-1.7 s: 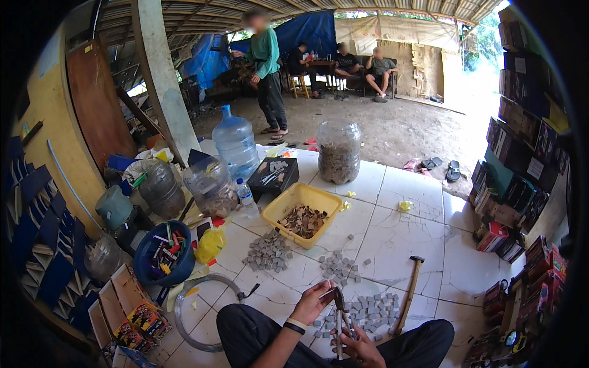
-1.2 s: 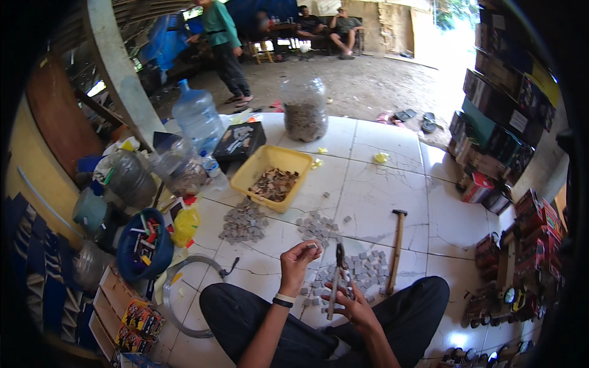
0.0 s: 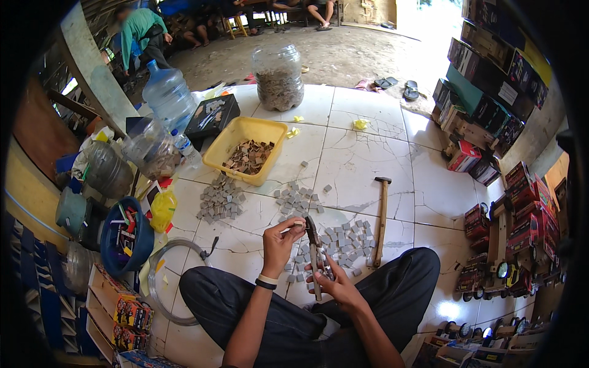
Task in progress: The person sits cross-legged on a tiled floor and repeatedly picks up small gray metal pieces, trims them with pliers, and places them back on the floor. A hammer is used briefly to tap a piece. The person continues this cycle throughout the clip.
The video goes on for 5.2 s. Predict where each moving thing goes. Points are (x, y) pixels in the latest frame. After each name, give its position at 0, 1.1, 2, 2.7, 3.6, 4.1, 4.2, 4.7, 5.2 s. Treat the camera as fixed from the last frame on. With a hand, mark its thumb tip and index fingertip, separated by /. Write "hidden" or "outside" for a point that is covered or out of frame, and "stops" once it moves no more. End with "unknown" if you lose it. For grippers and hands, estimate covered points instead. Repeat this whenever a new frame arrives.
metal pliers: (315, 250) (329, 246) (337, 245) (332, 243) (313, 249) (312, 249) (312, 249) (312, 250) (311, 255)
small gray square piece: hidden (296, 238) (296, 238) (285, 225) (294, 226) stops
left hand: (300, 226)/(303, 220) (290, 233)/(293, 227) (289, 249)/(286, 243) (288, 228)/(284, 229) (295, 230)/(297, 222) stops
right hand: (314, 274)/(315, 254) (311, 268)/(314, 270) (325, 261)/(323, 256) (320, 262)/(319, 256) (313, 277)/(319, 253) (312, 276)/(318, 254) (312, 276)/(317, 254) (312, 276)/(316, 253) (308, 281)/(311, 257)

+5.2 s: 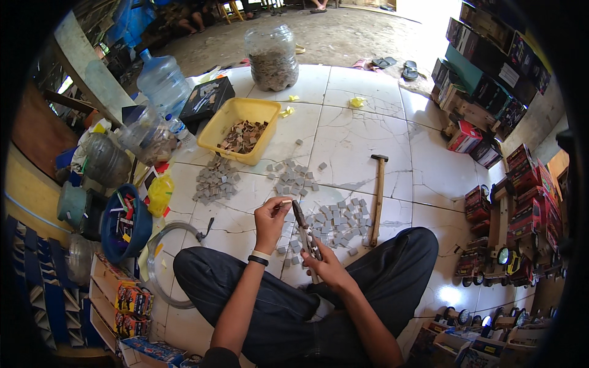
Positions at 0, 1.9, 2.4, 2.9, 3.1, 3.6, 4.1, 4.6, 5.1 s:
small gray square piece: (288, 201) (286, 209) (275, 197) (290, 201) stops
left hand: (290, 206)/(289, 199) (283, 205)/(289, 201) (272, 200)/(276, 197) (290, 206)/(291, 202) stops
right hand: (302, 261)/(305, 236) (303, 263)/(297, 245) (305, 257)/(307, 236) (307, 253)/(314, 231) (306, 253)/(314, 230) (306, 253)/(313, 229) (305, 255)/(314, 229) (298, 262)/(301, 257) (297, 260)/(307, 259)

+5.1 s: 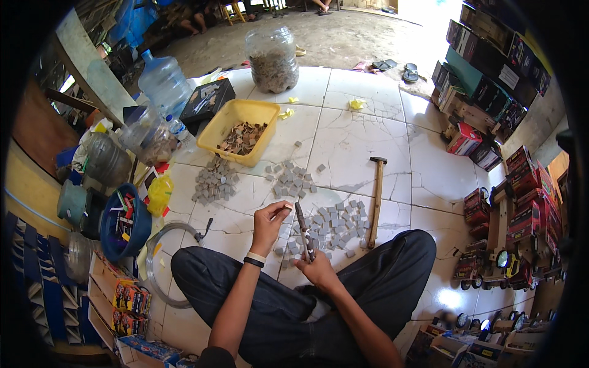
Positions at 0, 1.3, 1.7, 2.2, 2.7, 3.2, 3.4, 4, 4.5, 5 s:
metal pliers: (304, 233) (352, 206) (309, 227) (306, 230) (306, 230) (302, 228) (302, 229) (302, 229) (307, 227) (302, 230)
small gray square piece: hidden (287, 217) (283, 204) (286, 208) (286, 208) (285, 206) (286, 208) (286, 205) (274, 201) (279, 204)
left hand: (289, 210)/(291, 203) (289, 228)/(290, 219) (282, 211)/(285, 204) (285, 213)/(288, 207) (284, 211)/(288, 206) (283, 207)/(286, 202) (284, 210)/(286, 203) (284, 208)/(286, 203) (273, 201)/(278, 203) (277, 204)/(281, 206)
right hand: (294, 261)/(305, 261) (337, 229)/(345, 214) (315, 252)/(315, 223) (310, 256)/(310, 225) (310, 256)/(310, 225) (310, 257)/(307, 222) (318, 257)/(307, 224) (317, 260)/(307, 226) (313, 253)/(312, 222) (308, 254)/(307, 224)

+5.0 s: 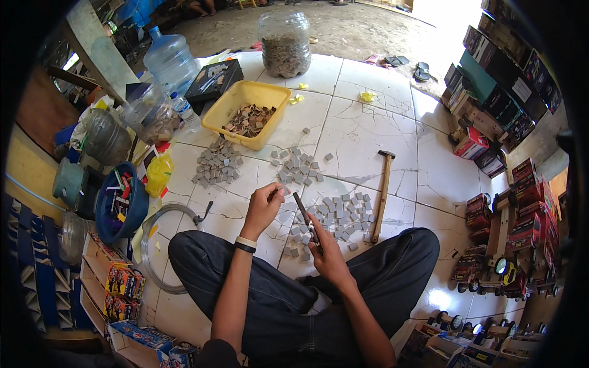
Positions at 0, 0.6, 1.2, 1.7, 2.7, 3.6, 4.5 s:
right hand: (311, 245)/(312, 214) (310, 244)/(313, 212) (306, 244)/(309, 213) (306, 245)/(311, 212) (306, 244)/(310, 212) (306, 246)/(309, 215) (298, 247)/(306, 215)

